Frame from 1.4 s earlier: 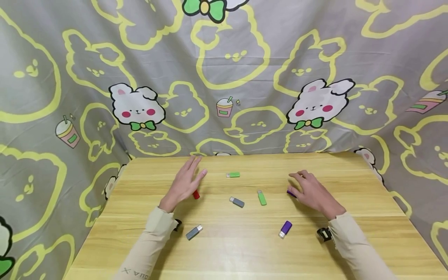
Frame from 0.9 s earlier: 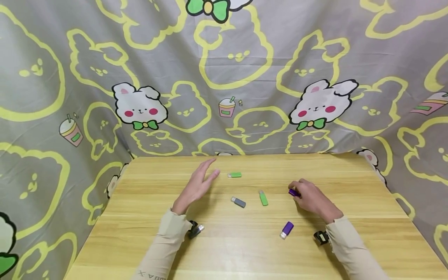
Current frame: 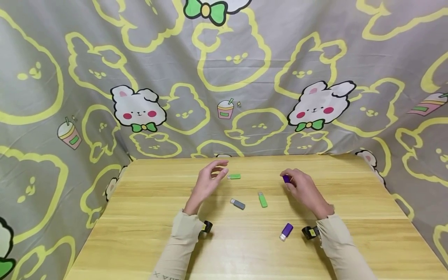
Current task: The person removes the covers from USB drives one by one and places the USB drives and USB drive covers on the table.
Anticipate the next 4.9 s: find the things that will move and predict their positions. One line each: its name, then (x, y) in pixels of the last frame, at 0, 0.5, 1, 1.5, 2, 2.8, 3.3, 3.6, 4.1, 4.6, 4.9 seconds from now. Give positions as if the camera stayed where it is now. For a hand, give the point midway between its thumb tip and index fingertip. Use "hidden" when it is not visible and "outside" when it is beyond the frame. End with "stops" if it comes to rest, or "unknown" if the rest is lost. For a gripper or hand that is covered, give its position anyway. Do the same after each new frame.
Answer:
purple USB drive: (287, 178) (279, 169) (262, 168) (245, 172) (241, 173) (241, 174) (241, 174) (241, 175) (242, 175) (246, 175) (249, 172)
clear USB cover: hidden (275, 173) (254, 171) (241, 172) (238, 172) (238, 173) (238, 173) (238, 173) (238, 173) (226, 168) (225, 168)
left hand: (228, 167) (230, 167) (234, 170) (239, 172) (239, 172) (240, 171) (239, 172) (239, 172) (239, 172) (227, 167) (226, 168)
right hand: (285, 180) (276, 170) (260, 168) (249, 170) (245, 172) (243, 175) (244, 176) (243, 176) (243, 176) (248, 175) (250, 173)

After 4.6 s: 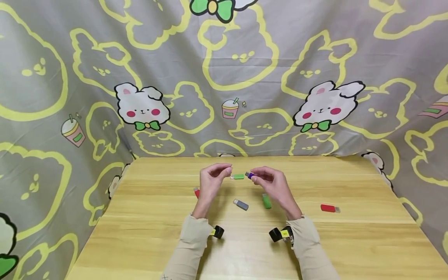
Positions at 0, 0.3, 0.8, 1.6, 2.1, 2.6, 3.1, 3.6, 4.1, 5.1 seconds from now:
purple USB drive: (251, 176) (253, 173) (259, 165) (262, 168) stops
clear USB cover: (230, 168) (229, 168) (228, 169) (230, 171) (231, 171) (231, 172) (234, 174) (237, 171) (251, 166) (256, 169)
left hand: (232, 168) (230, 168) (230, 169) (230, 171) (231, 171) (232, 173) (235, 175) (239, 171) (252, 167) (256, 170)
right hand: (252, 176) (255, 174) (261, 163) (262, 166) (263, 168) (267, 167) (276, 175) (279, 180) (279, 183) (283, 184)

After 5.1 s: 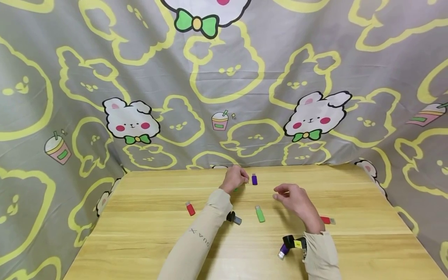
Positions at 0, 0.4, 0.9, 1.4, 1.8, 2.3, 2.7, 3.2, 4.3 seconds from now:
green USB drive: (260, 214) (260, 214) (260, 214) (260, 214) (260, 214) (258, 213) (258, 210) (256, 197) (246, 193)
clear USB cover: (258, 208) (258, 208) (258, 208) (258, 208) (258, 208) (257, 208) (255, 207) (253, 194) (243, 191)
left hand: (249, 180) (246, 174) (238, 174) (232, 179) (230, 182) (232, 184) (230, 185) (234, 187) (243, 192)
right hand: (275, 195) (274, 195) (270, 195) (263, 196) (258, 205) (257, 212) (260, 213) (257, 200) (247, 195)

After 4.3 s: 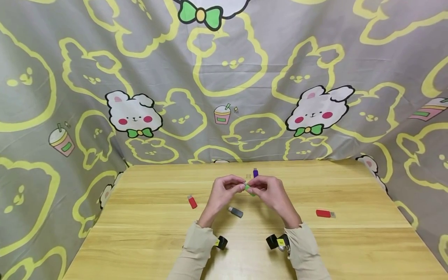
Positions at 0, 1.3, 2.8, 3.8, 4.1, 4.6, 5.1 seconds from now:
green USB drive: (248, 187) (246, 187) (274, 173) stops
clear USB cover: (245, 185) (244, 185) (230, 177) (231, 177) (232, 177) (234, 179) (238, 180)
left hand: (245, 185) (245, 184) (231, 177) (232, 178) (232, 178) (234, 181) (239, 180)
right hand: (248, 189) (248, 189) (275, 173) (274, 171) (274, 171) (275, 170) (282, 170)

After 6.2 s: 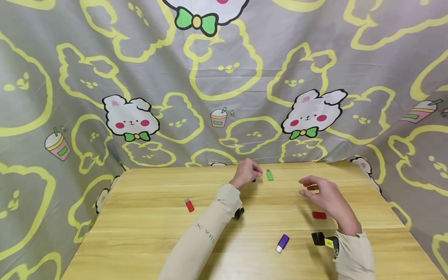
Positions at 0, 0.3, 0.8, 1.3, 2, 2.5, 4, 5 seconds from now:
red USB drive: (319, 215) (319, 215) (317, 214) (318, 213) (316, 211) (312, 206) (274, 187) (257, 189)
clear USB cover: (328, 216) (328, 216) hidden hidden hidden hidden (271, 194) (252, 188)
left hand: (263, 174) (263, 175) (265, 177) (265, 177) (254, 170) (239, 175) (251, 190) (254, 190)
right hand: (301, 189) (309, 193) (318, 213) (322, 216) (320, 215) (313, 210) (272, 188) (262, 191)

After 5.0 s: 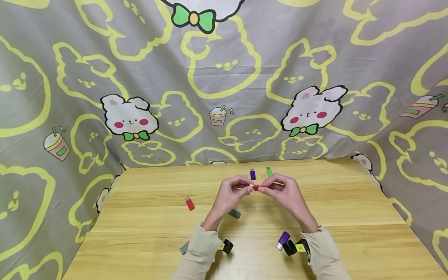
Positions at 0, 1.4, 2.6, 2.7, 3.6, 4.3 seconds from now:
red USB drive: (257, 187) (254, 190) (257, 189) (255, 190) (237, 173) (234, 176)
clear USB cover: (251, 186) (251, 187) (226, 176) stops
left hand: (254, 188) (252, 188) (228, 178) (226, 177) (224, 178) (223, 179)
right hand: (262, 189) (256, 193) (257, 192) (256, 189) (238, 170) (235, 172)

